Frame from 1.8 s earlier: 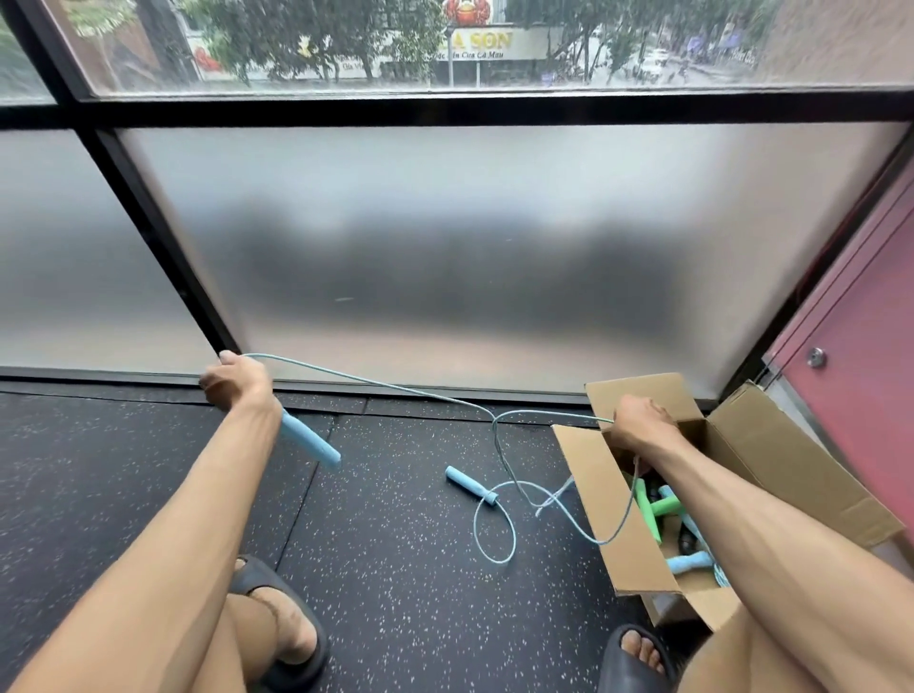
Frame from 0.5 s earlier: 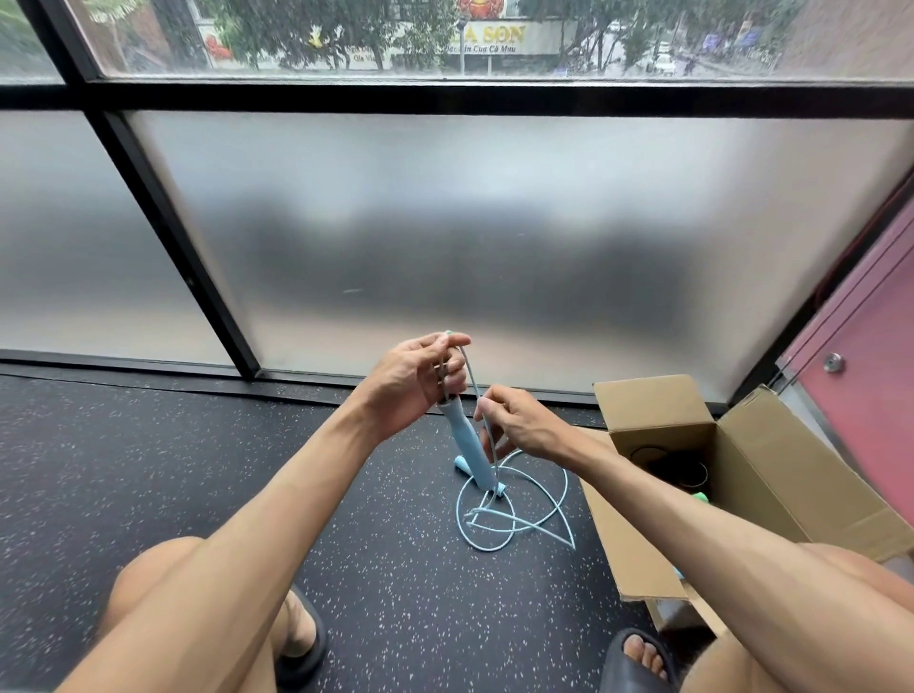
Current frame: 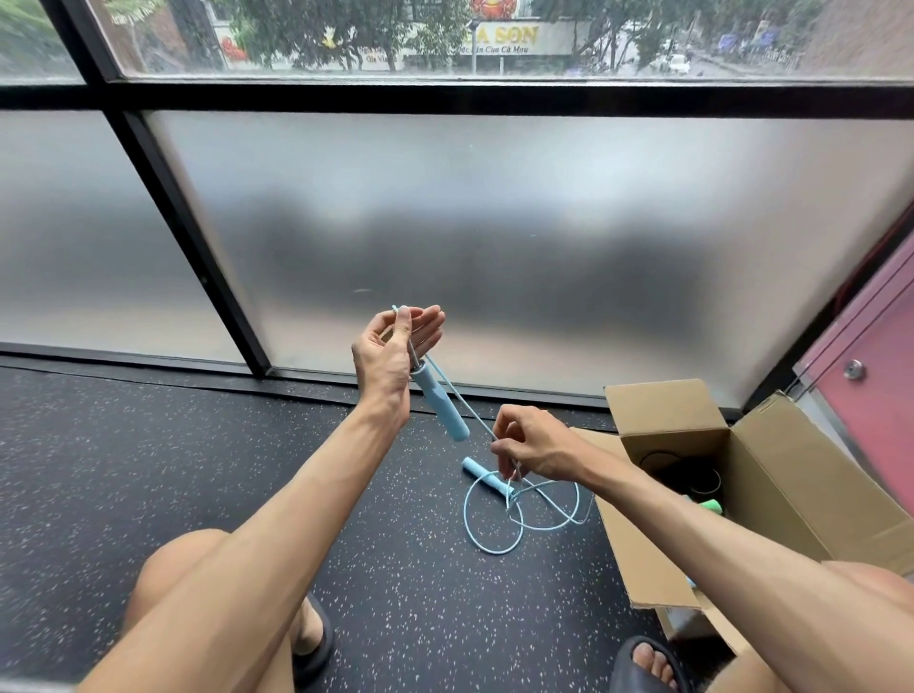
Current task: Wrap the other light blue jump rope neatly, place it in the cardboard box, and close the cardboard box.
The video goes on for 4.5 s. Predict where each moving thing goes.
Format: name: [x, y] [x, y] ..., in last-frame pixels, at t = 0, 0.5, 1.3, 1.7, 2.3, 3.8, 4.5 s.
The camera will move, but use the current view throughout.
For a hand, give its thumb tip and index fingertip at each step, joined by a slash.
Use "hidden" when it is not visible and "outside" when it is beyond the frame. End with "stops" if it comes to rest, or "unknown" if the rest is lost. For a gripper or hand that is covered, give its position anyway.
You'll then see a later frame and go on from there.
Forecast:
light blue jump rope: [488, 457] [484, 464] [476, 450] [471, 468] [497, 502] [472, 455] [465, 449]
left hand: [411, 310]/[424, 316] [464, 355]/[467, 368] [449, 321]/[472, 325] [474, 338]/[474, 355] [466, 400]/[445, 428] [452, 340]/[443, 371] [419, 334]/[423, 353]
right hand: [493, 442]/[500, 444] [492, 378]/[487, 387] [501, 401]/[505, 415] [475, 424]/[473, 438] [504, 413]/[514, 424] [473, 414]/[469, 430] [471, 417]/[476, 429]

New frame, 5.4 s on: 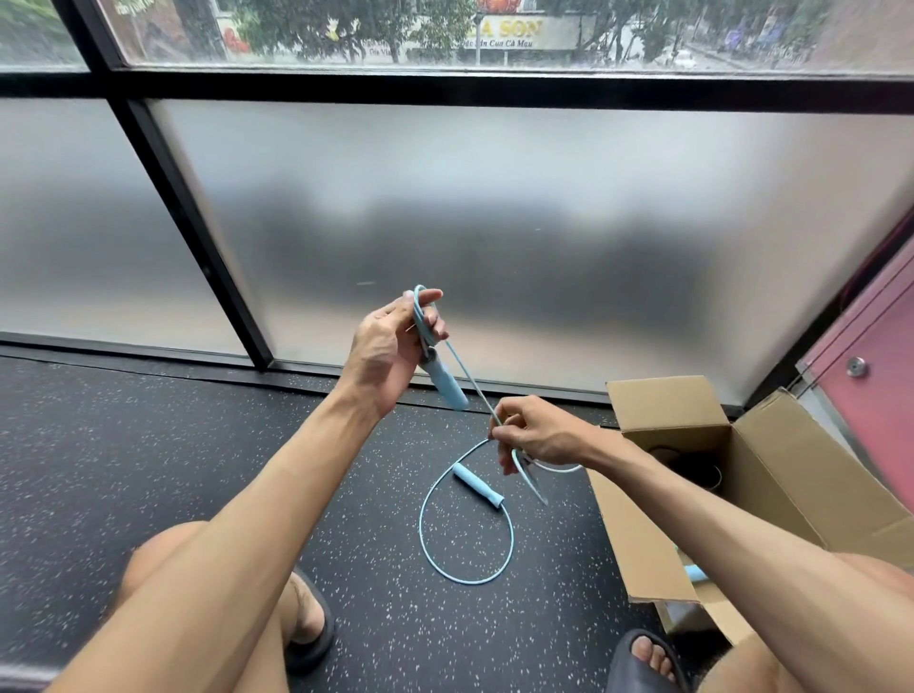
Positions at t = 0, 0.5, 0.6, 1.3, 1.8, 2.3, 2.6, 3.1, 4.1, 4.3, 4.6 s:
light blue jump rope: [464, 414] [469, 435] [469, 453] [450, 388] [417, 390] [456, 427] [466, 405] [440, 385] [471, 403] [476, 387] [441, 360]
left hand: [414, 296]/[443, 301] [460, 362]/[459, 390] [469, 372]/[457, 410] [413, 305]/[421, 328] [370, 282]/[390, 300] [460, 347]/[458, 384] [471, 341]/[461, 384] [410, 291]/[430, 299] [478, 351]/[470, 390] [466, 329]/[471, 357] [416, 291]/[441, 298]
right hand: [493, 427]/[494, 437] [488, 372]/[472, 424] [509, 349]/[490, 403] [565, 357]/[556, 382] [481, 423]/[487, 442] [504, 337]/[508, 365] [522, 330]/[523, 351] [498, 411]/[503, 414] [529, 345]/[526, 360] [515, 361]/[514, 372] [495, 415]/[499, 417]

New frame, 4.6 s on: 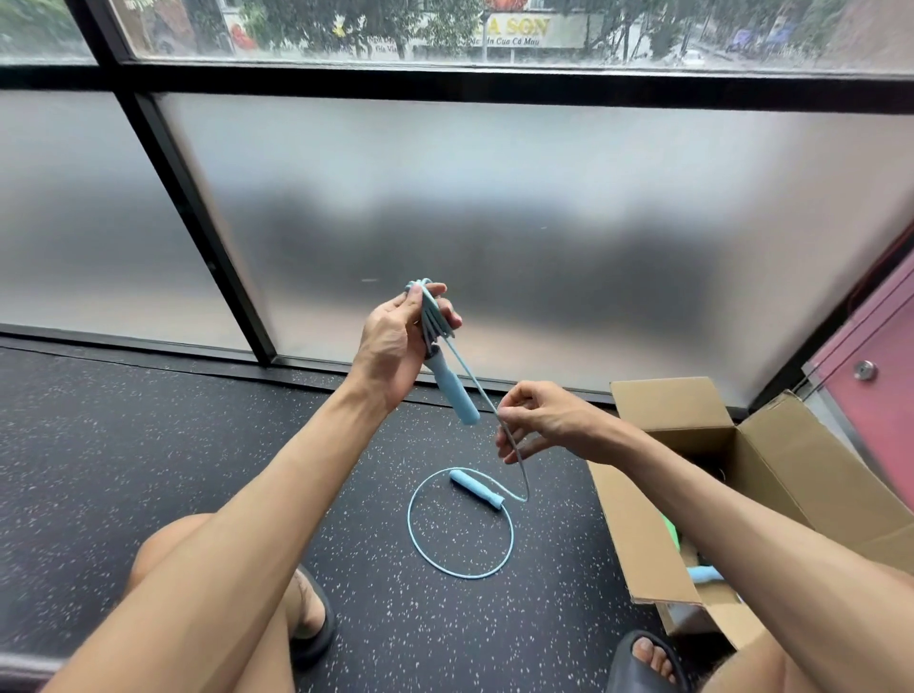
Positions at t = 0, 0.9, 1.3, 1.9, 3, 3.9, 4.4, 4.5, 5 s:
light blue jump rope: [446, 357] [475, 402] [452, 355] [440, 382] [417, 335] [486, 394] [448, 355] [438, 353] [476, 407]
left hand: [422, 288]/[446, 294] [487, 341]/[474, 385] [411, 283]/[438, 288] [454, 341]/[452, 357] [407, 292]/[419, 299] [485, 329]/[488, 371] [430, 299]/[448, 310] [425, 300]/[439, 312] [491, 381]/[487, 403]
right hand: [499, 413]/[503, 416] [531, 341]/[527, 374] [504, 391]/[506, 399] [498, 354]/[497, 398] [487, 411]/[490, 422] [522, 355]/[523, 384] [499, 408]/[502, 418] [491, 419]/[496, 426] [497, 396]/[497, 408]

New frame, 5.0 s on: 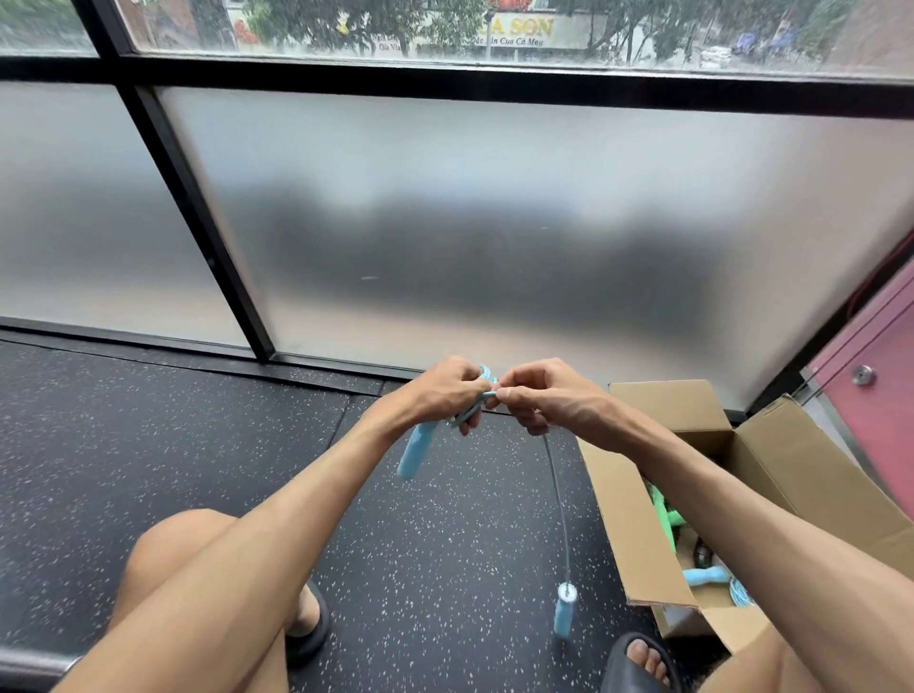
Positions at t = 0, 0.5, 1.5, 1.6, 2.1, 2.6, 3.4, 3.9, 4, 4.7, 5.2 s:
light blue jump rope: [474, 407] [495, 389] [442, 322] [460, 355] [509, 397] [568, 407] [778, 440] [748, 474] [739, 504] [716, 573] [690, 602]
left hand: [490, 381]/[485, 403] [488, 332]/[491, 358] [464, 337]/[452, 335] [475, 361]/[465, 362] [514, 341]/[503, 373] [564, 347]/[556, 376] [788, 400]/[785, 421] [755, 466]/[734, 475] [746, 500]/[721, 500] [729, 590]/[716, 578] [694, 599]/[683, 600]
right hand: [495, 396]/[495, 408] [530, 362]/[527, 384] [488, 411]/[488, 427] [497, 389]/[492, 409] [537, 356]/[542, 375] [615, 360]/[573, 390] [788, 431]/[781, 429] [756, 483]/[747, 468] [751, 516]/[736, 493] [720, 565]/[729, 575] [710, 603]/[707, 599]

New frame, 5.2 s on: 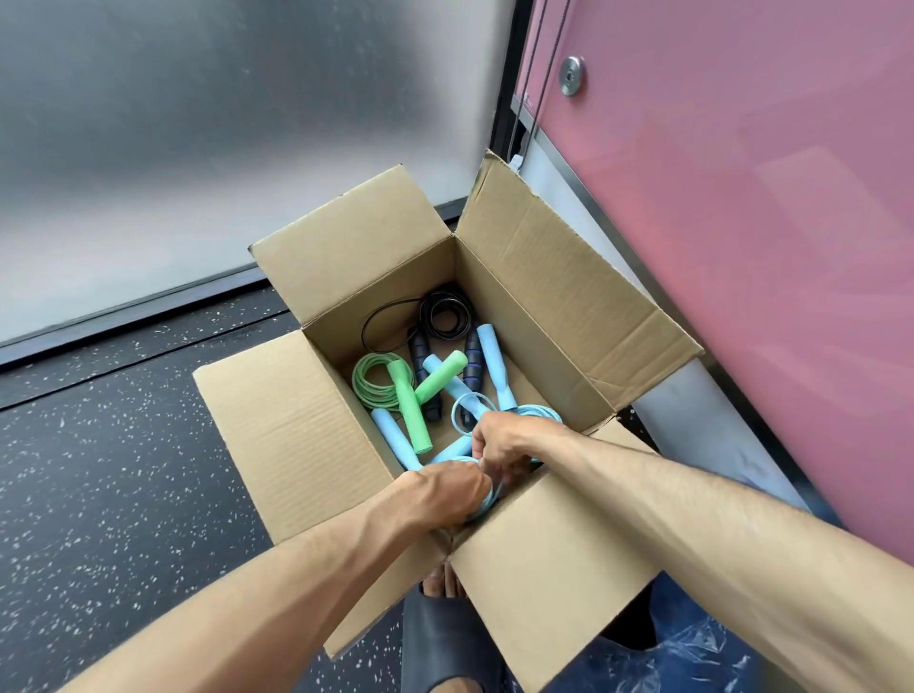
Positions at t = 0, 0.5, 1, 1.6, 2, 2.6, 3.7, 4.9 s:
light blue jump rope: [474, 472] [458, 479] [201, 591] [201, 591] [201, 591] [201, 591] hidden hidden
cardboard box: [450, 403] [450, 403] [444, 409] [308, 441] outside outside outside outside
left hand: [466, 488]/[458, 491] [449, 494]/[447, 500] [340, 440]/[385, 435] [251, 465]/[258, 477] [94, 652]/[96, 629] outside outside outside
right hand: [488, 470]/[485, 466] [478, 473]/[487, 485] [390, 522]/[434, 507] [333, 536]/[321, 522] [188, 595]/[183, 585] [203, 594]/[196, 570] [152, 623]/[165, 610] [166, 590]/[164, 535]

